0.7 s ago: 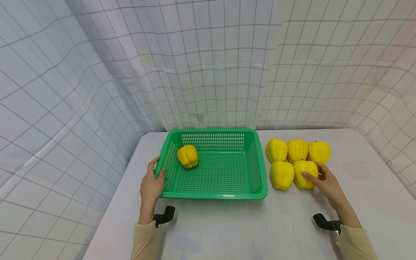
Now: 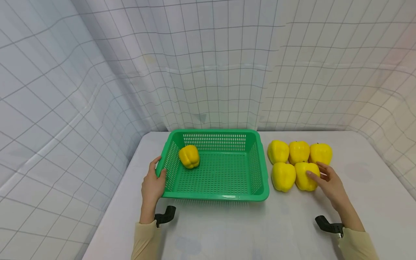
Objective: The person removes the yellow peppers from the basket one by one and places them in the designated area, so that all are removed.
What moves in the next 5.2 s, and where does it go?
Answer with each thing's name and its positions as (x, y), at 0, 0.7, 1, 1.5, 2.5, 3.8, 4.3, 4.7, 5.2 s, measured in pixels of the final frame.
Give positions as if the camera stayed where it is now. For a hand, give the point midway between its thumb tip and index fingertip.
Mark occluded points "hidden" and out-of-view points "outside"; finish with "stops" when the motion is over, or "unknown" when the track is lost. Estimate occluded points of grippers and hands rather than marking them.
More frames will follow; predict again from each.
right hand: (306, 166) (311, 158) (301, 152) (265, 141) (208, 139) (181, 148) (178, 150) (179, 154) (181, 154)

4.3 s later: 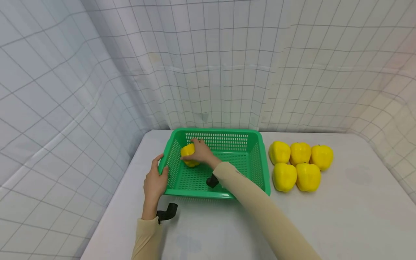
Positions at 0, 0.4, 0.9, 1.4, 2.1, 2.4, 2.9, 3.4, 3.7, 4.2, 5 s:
yellow bell pepper: (190, 155) (191, 156) (192, 157) (197, 159) (203, 162) (204, 163) (206, 158) (212, 151) (220, 148) (238, 149) (292, 152)
right hand: (180, 149) (181, 152) (183, 153) (187, 155) (193, 159) (194, 160) (197, 155) (204, 148) (212, 145) (231, 145) (286, 147)

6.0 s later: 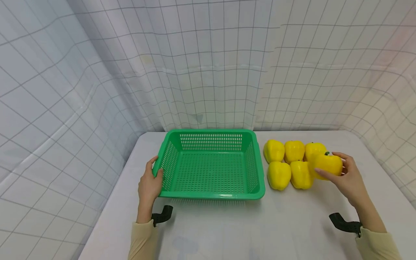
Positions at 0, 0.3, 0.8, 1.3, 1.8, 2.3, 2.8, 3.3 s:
yellow bell pepper: (326, 166) (331, 169) (329, 173) (326, 176) stops
right hand: (320, 161) (323, 163) (323, 168) stops

